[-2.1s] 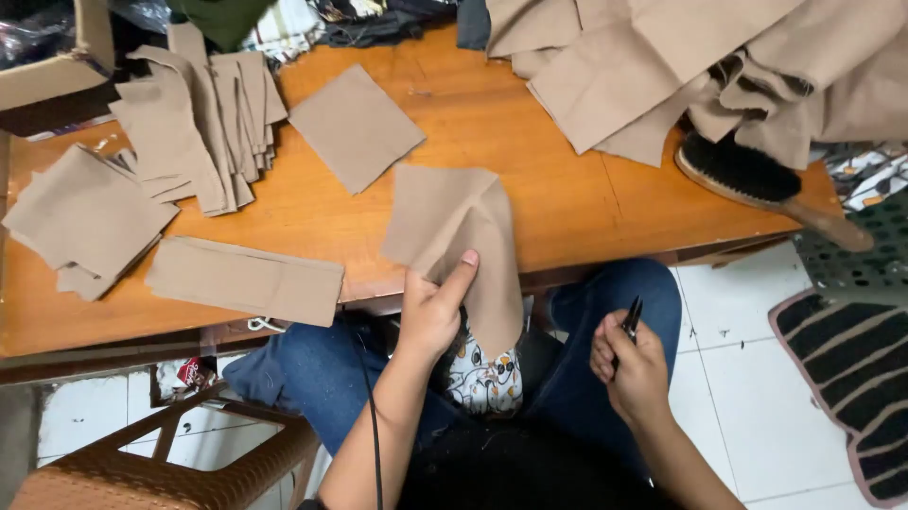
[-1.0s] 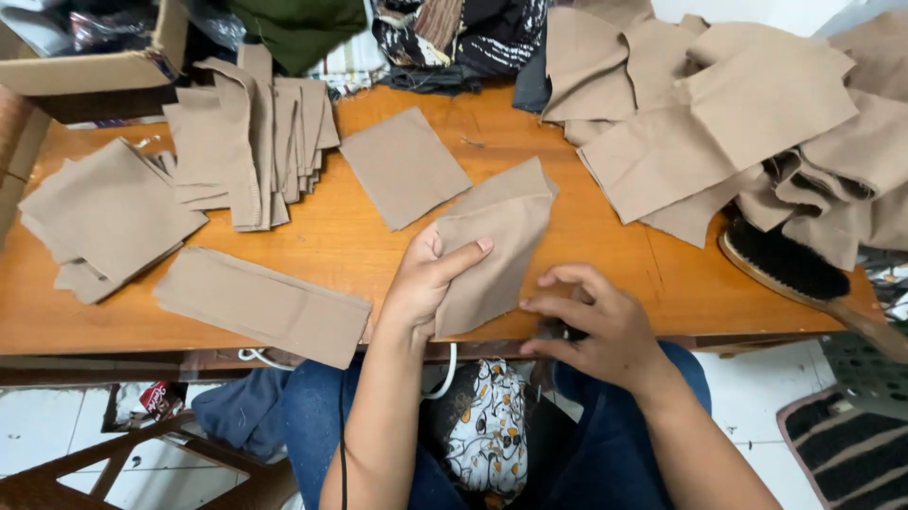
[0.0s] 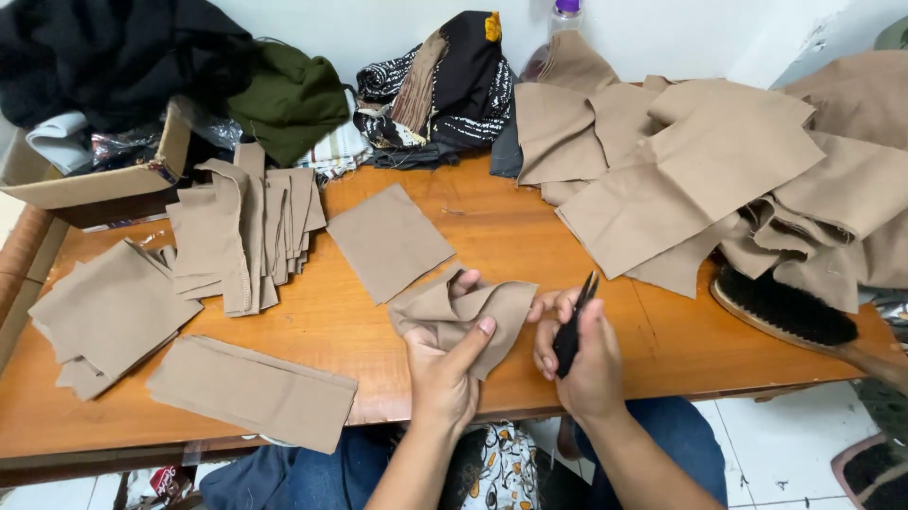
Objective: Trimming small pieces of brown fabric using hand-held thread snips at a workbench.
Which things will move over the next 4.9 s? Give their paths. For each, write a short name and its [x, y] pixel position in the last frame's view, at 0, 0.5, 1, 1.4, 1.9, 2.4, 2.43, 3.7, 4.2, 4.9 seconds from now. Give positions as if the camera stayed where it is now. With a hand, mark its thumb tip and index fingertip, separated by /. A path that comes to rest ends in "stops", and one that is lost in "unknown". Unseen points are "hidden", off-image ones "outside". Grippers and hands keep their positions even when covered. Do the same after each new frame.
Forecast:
long brown fabric piece: [465, 315] [471, 328] [479, 332] [482, 334] [487, 333] [491, 328] [491, 329] [471, 347] [460, 345] [457, 340]
black thread snips: [573, 326] [538, 360] [546, 361] [548, 362] [553, 363] [568, 335] [572, 327] [543, 461] [580, 453] [574, 459]
left hand: [488, 322]/[430, 282] [502, 331]/[445, 324] [515, 336]/[450, 323] [517, 337]/[445, 313] [523, 339]/[451, 316] [523, 333]/[466, 294] [523, 333]/[467, 294] [472, 329]/[468, 287] [491, 479]/outside [522, 462]/[532, 488]
right hand: [594, 301]/[562, 321] [556, 333]/[510, 372] [560, 327]/[525, 370] [562, 325]/[532, 371] [569, 323]/[545, 374] [574, 315]/[547, 316] [564, 316]/[547, 319] [515, 446]/[520, 464] [554, 449]/[539, 433] [591, 431]/[544, 449]

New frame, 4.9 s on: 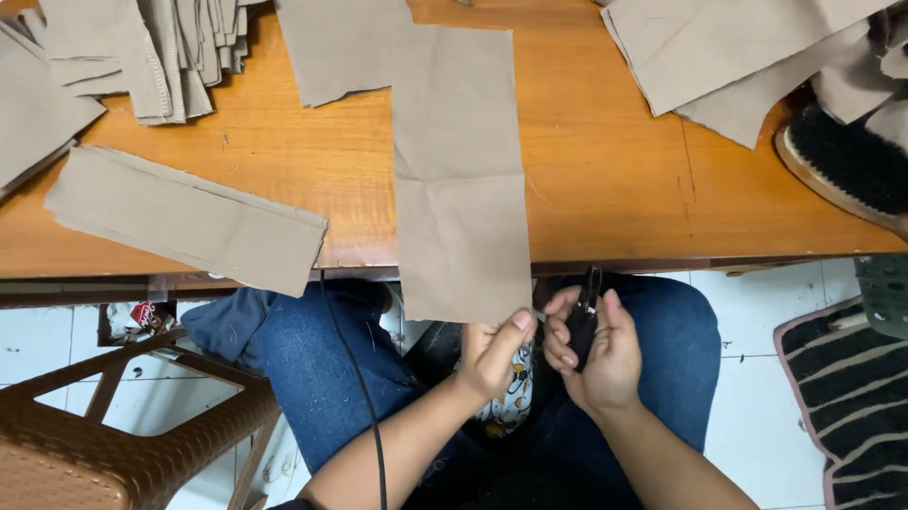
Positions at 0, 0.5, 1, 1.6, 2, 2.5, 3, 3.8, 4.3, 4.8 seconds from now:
long brown fabric piece: [460, 176] [463, 179] [481, 174] [490, 178] [493, 179] [489, 181] [489, 182] [494, 189] [485, 187] [491, 203]
black thread snips: [583, 317] [555, 335] [566, 347] [571, 342] [573, 340] [570, 340] [570, 346] [569, 335] stops
left hand: [526, 317]/[532, 343] [501, 303]/[501, 323] [547, 297]/[546, 332] [558, 300]/[553, 322] [563, 300]/[557, 334] [560, 300]/[554, 328] [563, 301]/[563, 335] [565, 310]/[562, 342] [531, 280]/[512, 258] [550, 317]/[545, 340]
right hand: [609, 289]/[550, 305] [566, 306]/[537, 344] [574, 317]/[550, 359] [579, 315]/[560, 363] [580, 315]/[562, 365] [579, 318]/[560, 367] [576, 320]/[557, 368] [579, 316]/[560, 366] [585, 310]/[550, 347] [573, 312]/[545, 361]

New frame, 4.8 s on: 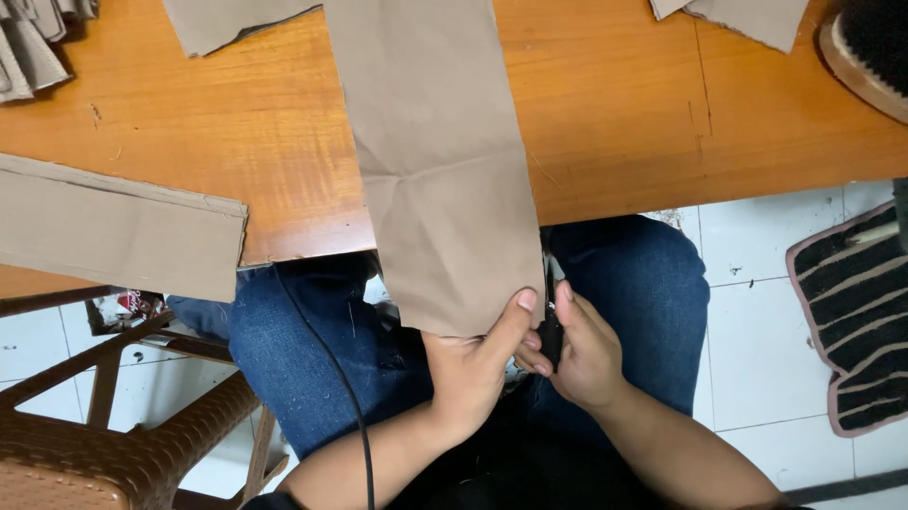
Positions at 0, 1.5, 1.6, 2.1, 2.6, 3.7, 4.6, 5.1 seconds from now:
long brown fabric piece: [445, 163] [455, 170] [455, 171] [456, 174] [456, 175] [460, 184] stops
black thread snips: [550, 312] [559, 302] [559, 302] [559, 298] [557, 296] [556, 285] stops
left hand: [530, 299]/[526, 324] [538, 299]/[545, 323] [539, 299]/[541, 319] [543, 303]/[545, 323] [540, 305]/[544, 317] [541, 313]/[532, 286] [537, 315]/[522, 279] [538, 317]/[512, 272]
right hand: [559, 285]/[530, 343] [567, 283]/[551, 337] [567, 282]/[550, 336] [570, 279]/[552, 334] [568, 276]/[552, 333] [567, 269]/[542, 331] [565, 268]/[538, 324] [566, 266]/[545, 331]

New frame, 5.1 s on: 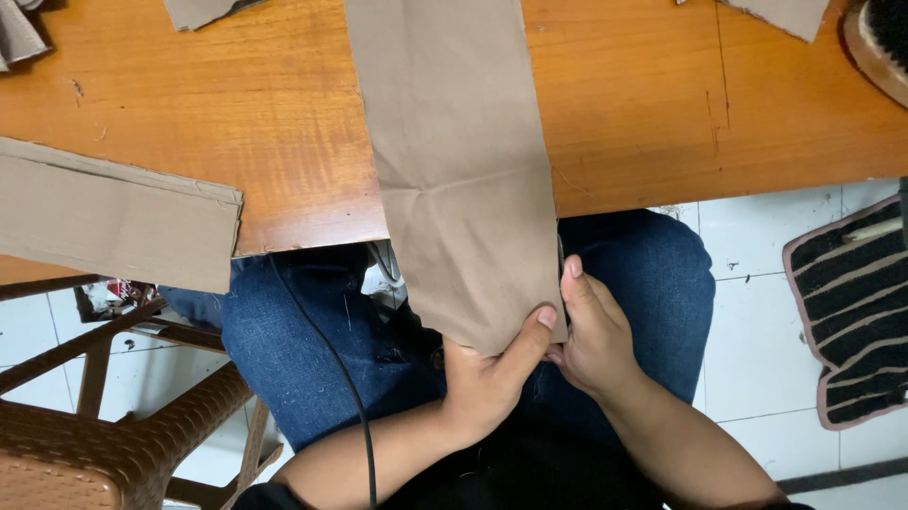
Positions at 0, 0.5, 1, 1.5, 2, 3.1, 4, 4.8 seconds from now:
long brown fabric piece: [465, 180] [466, 180] [465, 182] [468, 184] [468, 186] [470, 198] stops
left hand: [546, 314]/[519, 267] [545, 316]/[530, 278] [546, 317]/[522, 267] [547, 316]/[528, 277] [548, 321]/[521, 268] [552, 330]/[533, 281] stops
right hand: [573, 261]/[550, 328] [574, 262]/[538, 307] [574, 260]/[555, 327] [575, 258]/[554, 314] [579, 250]/[516, 267] [580, 245]/[521, 255] [578, 252]/[535, 259] [578, 243]/[520, 256]

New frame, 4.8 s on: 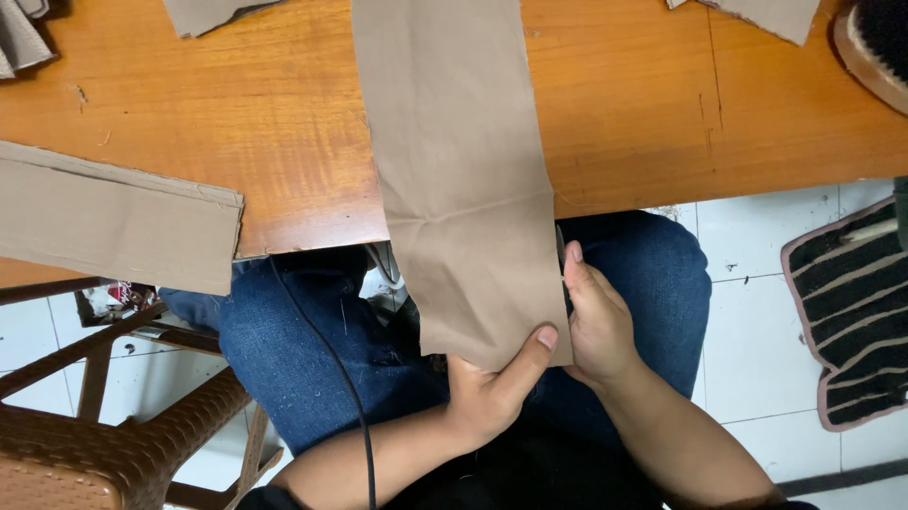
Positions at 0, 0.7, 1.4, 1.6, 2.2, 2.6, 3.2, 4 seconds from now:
long brown fabric piece: [468, 205] [468, 203] [480, 224] [484, 228] [459, 217] [431, 206] [436, 204] [452, 203]
black thread snips: [565, 278] [576, 290] [578, 299] [580, 302] [509, 70] [439, 31] [540, 293] [548, 281]
left hand: [544, 332]/[526, 285] [543, 335]/[524, 291] [504, 298]/[510, 262] [527, 293]/[524, 245] [479, 266]/[471, 225] [462, 261]/[457, 220] [509, 259]/[481, 217] [528, 262]/[492, 219]
right hand: [576, 245]/[519, 257] [613, 271]/[534, 292] [544, 325]/[530, 305] [549, 327]/[529, 301] [478, 127]/[537, 86] [400, 93]/[467, 39] [552, 269]/[513, 301] [559, 249]/[541, 310]

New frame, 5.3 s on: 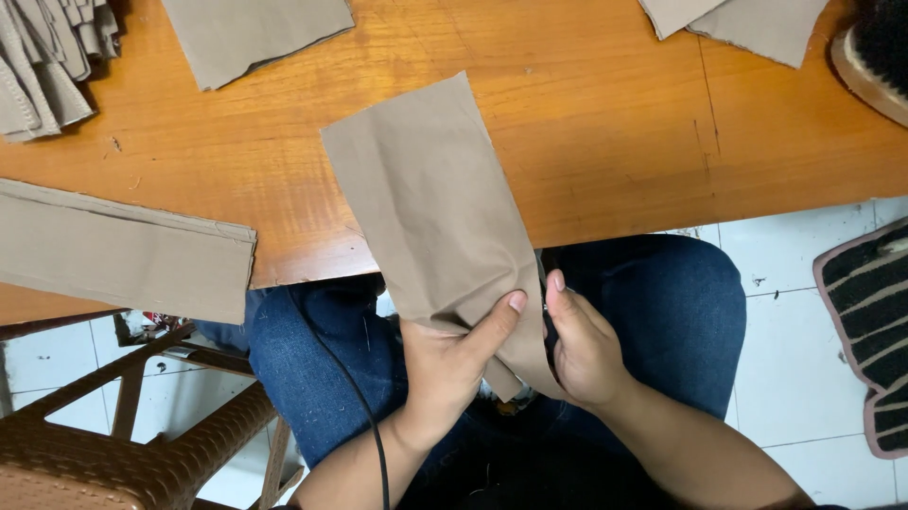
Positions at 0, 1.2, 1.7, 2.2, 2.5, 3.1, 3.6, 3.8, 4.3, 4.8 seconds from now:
left hand: [518, 295]/[482, 250] [516, 298]/[491, 257] [521, 296]/[497, 263] [520, 297]/[498, 261] [520, 297]/[498, 264] [521, 298]/[495, 257] [527, 304]/[512, 275] [527, 308]/[506, 268] [524, 303]/[509, 275] [526, 305]/[513, 274]
right hand: [556, 275]/[493, 283] [553, 275]/[542, 338] [560, 270]/[544, 336] stops

